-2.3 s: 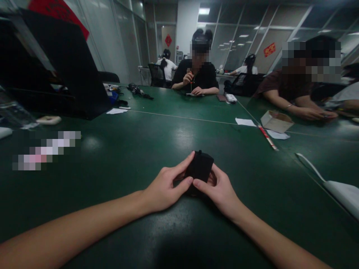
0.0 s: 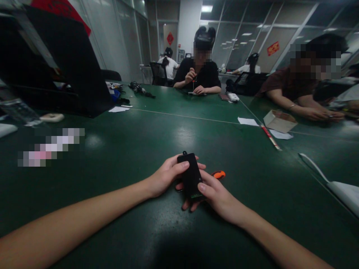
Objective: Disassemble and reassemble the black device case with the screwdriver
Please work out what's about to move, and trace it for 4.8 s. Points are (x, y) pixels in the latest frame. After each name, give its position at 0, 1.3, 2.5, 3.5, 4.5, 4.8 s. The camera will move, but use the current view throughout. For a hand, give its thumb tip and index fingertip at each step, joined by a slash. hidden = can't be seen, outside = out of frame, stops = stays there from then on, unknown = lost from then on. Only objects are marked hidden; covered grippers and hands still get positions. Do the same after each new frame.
left hand: (189, 161)/(197, 158) (202, 175)/(204, 171) (200, 174)/(203, 171) (195, 172)/(201, 165) (194, 167)/(199, 162) (191, 162)/(196, 160)
right hand: (196, 183)/(184, 172) (193, 182)/(184, 172) (184, 183)/(181, 172) (186, 188)/(187, 176) (197, 176)/(187, 177) (193, 177)/(184, 175)

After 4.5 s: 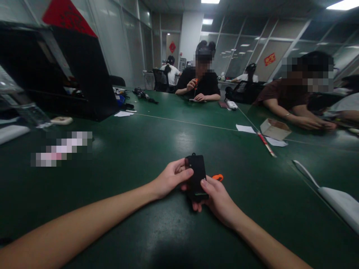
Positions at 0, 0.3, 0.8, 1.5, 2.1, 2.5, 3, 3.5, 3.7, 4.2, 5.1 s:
black device case: (197, 178) (193, 177) (192, 176) (170, 157) (175, 161) (175, 162) stops
left hand: (195, 170)/(200, 166) (193, 165)/(197, 164) (199, 177)/(198, 164) (168, 142)/(183, 147) (176, 144)/(181, 146) (180, 149)/(181, 152) (181, 150)/(180, 150) (181, 151)/(180, 149) (181, 152)/(180, 149) (181, 152)/(180, 148) (185, 157)/(181, 150)
right hand: (198, 178)/(189, 179) (195, 179)/(186, 178) (197, 176)/(185, 176) (205, 177)/(204, 177) (206, 180)/(200, 174) (206, 182)/(201, 177) (205, 181)/(200, 178) (206, 180)/(201, 178) (205, 180)/(201, 179) (206, 179)/(202, 178) (204, 176)/(197, 180)

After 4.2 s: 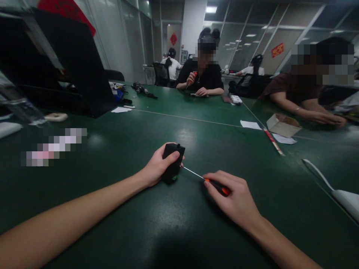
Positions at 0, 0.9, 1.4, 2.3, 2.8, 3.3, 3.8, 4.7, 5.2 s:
orange and black screwdriver: (207, 181) (204, 182) (206, 181) (208, 182) (209, 181) (210, 188) (210, 175) (213, 169) (209, 170)
left hand: (180, 152)/(179, 147) (183, 157)/(179, 149) (181, 153)/(179, 148) (179, 152)/(180, 150) (180, 152)/(179, 149) (181, 154)/(180, 152) (175, 147)/(179, 153) (176, 148)/(179, 154) (175, 145)/(178, 153)
right hand: (207, 182)/(202, 180) (204, 178)/(197, 181) (206, 183)/(201, 178) (204, 183)/(198, 178) (216, 190)/(201, 177) (212, 201)/(203, 198) (214, 178)/(217, 167) (221, 172)/(219, 165) (217, 177)/(216, 166)

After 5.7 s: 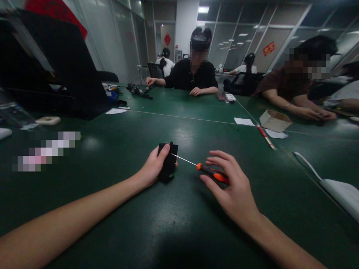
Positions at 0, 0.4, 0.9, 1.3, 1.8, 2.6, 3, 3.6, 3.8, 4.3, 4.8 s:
black device case: (168, 162) (170, 164) (169, 163) (168, 162) (167, 162) (168, 163) (168, 162) (168, 167) (168, 167) (167, 170) (168, 175)
orange and black screwdriver: (203, 168) (203, 175) (202, 176) (201, 177) (200, 177) (201, 177) (200, 176) (205, 168) (204, 170) (205, 173) (214, 181)
left hand: (170, 143)/(175, 152) (172, 147)/(175, 151) (172, 146)/(176, 152) (170, 142)/(175, 151) (170, 143)/(175, 151) (172, 143)/(176, 151) (171, 143)/(176, 151) (173, 150)/(178, 156) (174, 152)/(178, 157) (180, 159)/(181, 163) (183, 170)/(185, 168)
right hand: (206, 174)/(206, 162) (203, 181)/(201, 169) (203, 180)/(196, 172) (202, 181)/(196, 175) (201, 180)/(196, 175) (201, 180)/(196, 177) (203, 177)/(196, 173) (210, 176)/(203, 165) (209, 178)/(203, 166) (219, 181)/(206, 173) (214, 181)/(205, 184)

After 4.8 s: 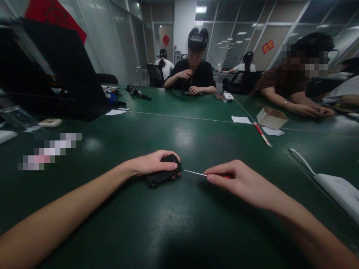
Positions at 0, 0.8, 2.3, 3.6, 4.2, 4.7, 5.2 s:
black device case: (164, 172) (161, 172) (160, 180) (158, 191) (167, 174) (169, 172) (167, 166)
orange and black screwdriver: (208, 176) (205, 169) (205, 176) (195, 187) (191, 184) (190, 181) (194, 175)
left hand: (179, 166)/(181, 165) (176, 165)/(176, 165) (171, 159)/(177, 170) (169, 182)/(179, 185) (173, 151)/(181, 164) (172, 149)/(180, 162) (169, 145)/(177, 155)
right hand: (208, 176)/(199, 180) (209, 173)/(199, 173) (209, 179)/(203, 175) (196, 190)/(191, 187) (187, 187)/(184, 187) (180, 185)/(180, 189) (190, 176)/(188, 176)

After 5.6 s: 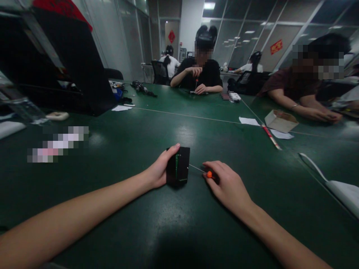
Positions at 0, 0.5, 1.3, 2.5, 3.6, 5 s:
black device case: (178, 166) (182, 175) (184, 174) (193, 177) (187, 160) (192, 170)
orange and black screwdriver: (208, 174) (203, 175) (203, 175) (203, 175) (220, 170) (207, 177)
flat black cover panel: hidden (197, 170) (199, 172) (202, 169) (187, 155) (193, 165)
left hand: (180, 145)/(184, 152) (195, 168)/(190, 158) (195, 168)/(189, 156) (203, 199)/(205, 160) (186, 162)/(186, 150) (189, 173)/(191, 159)
right hand: (207, 175)/(202, 166) (197, 183)/(199, 167) (192, 182)/(200, 160) (213, 161)/(215, 167) (225, 176)/(219, 169) (205, 180)/(208, 180)

